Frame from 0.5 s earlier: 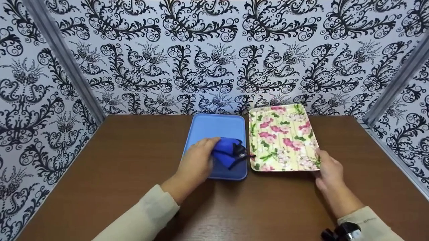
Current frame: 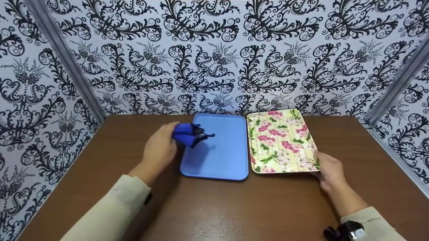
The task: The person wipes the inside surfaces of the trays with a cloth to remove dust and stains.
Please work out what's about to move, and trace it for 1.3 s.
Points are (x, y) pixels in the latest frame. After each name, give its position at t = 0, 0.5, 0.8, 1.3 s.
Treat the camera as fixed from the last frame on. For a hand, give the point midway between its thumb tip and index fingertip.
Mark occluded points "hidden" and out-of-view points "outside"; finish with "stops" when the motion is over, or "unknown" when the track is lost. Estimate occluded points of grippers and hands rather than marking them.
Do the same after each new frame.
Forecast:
blue cloth with black trim: (189, 135) (171, 139) (165, 145) (159, 150)
left hand: (176, 132) (161, 134) (162, 148) (159, 161)
right hand: (312, 153) (312, 160) (311, 163) (311, 165)

